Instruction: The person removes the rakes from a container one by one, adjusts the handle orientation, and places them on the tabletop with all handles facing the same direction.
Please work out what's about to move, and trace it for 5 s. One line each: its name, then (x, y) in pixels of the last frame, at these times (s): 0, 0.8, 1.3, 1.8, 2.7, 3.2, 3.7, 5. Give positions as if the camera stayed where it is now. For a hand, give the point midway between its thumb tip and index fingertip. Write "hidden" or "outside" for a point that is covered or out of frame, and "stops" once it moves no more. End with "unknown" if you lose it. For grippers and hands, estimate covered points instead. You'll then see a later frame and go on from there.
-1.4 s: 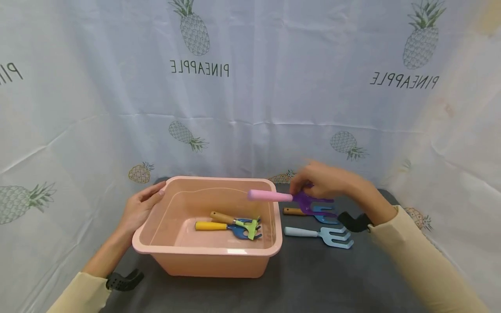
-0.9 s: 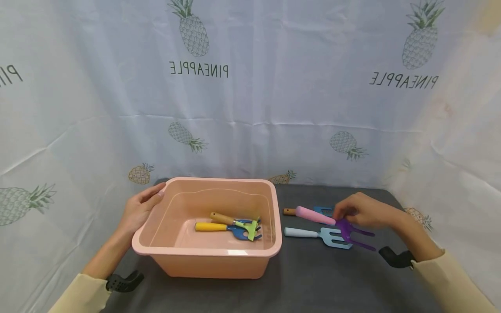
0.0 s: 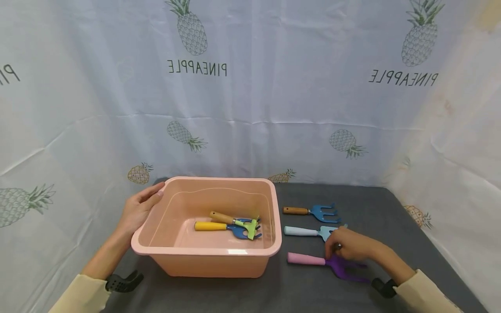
right hand: (336, 259) (335, 260) (333, 261) (329, 250) (278, 204) (237, 193) (217, 194) (207, 220)

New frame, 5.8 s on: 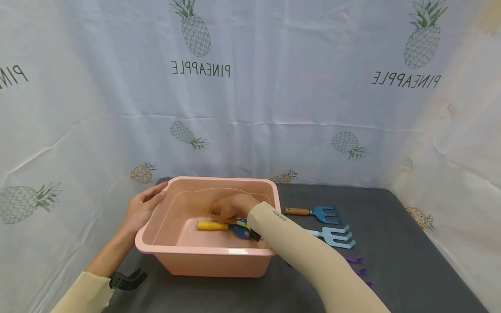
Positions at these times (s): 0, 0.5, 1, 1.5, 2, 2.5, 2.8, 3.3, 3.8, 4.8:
green rake with wooden handle: (237, 222) (237, 222) (237, 224) (235, 223) (232, 221) (229, 216) (227, 212) (232, 202) (240, 194) (304, 185)
right hand: (217, 225) (217, 221) (219, 223) (212, 220) (210, 217) (208, 207) (206, 205) (207, 196) (213, 187) (277, 179)

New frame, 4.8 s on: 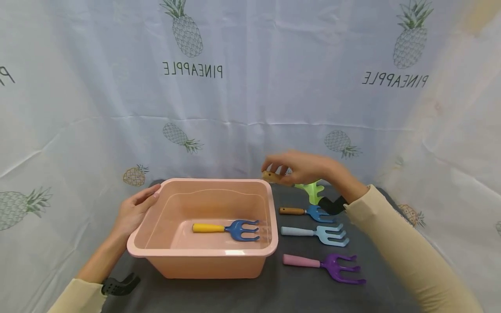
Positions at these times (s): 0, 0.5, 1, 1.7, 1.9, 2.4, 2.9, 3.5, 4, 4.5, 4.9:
green rake with wooden handle: (296, 184) (324, 196) (352, 207) (368, 213) (367, 214) (365, 219) stops
right hand: (269, 179) (303, 193) (329, 204) (351, 211) (352, 214) (350, 219) (350, 221) (350, 221) (350, 213) (322, 194) (288, 185)

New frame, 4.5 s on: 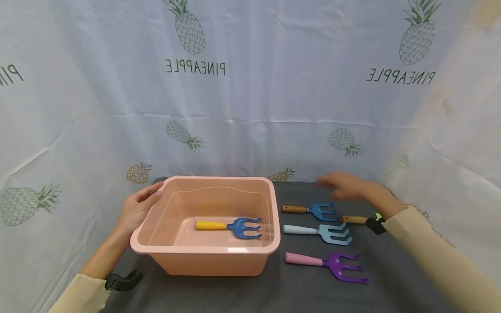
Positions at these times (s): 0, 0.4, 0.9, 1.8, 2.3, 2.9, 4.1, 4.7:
right hand: (325, 193) (290, 183) (251, 185) (198, 199) (194, 209) (194, 218) (199, 227) (202, 229)

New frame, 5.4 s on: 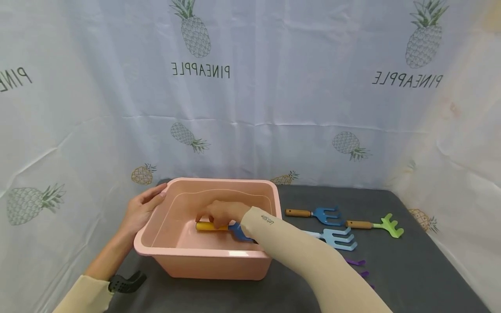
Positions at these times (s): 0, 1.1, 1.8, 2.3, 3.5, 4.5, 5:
blue rake with yellow handle: (229, 227) (223, 222) (223, 214) (223, 211) (239, 187) (307, 198) (344, 213)
right hand: (204, 227) (197, 221) (194, 212) (192, 209) (208, 185) (274, 197) (316, 208)

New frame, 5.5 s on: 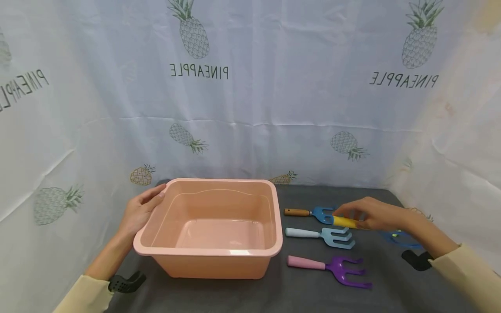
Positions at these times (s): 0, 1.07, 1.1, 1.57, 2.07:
blue rake with yellow handle: (375, 229) (399, 252) (399, 252) (394, 255) hidden
right hand: (346, 223) (376, 250) (376, 251) (373, 255) unknown

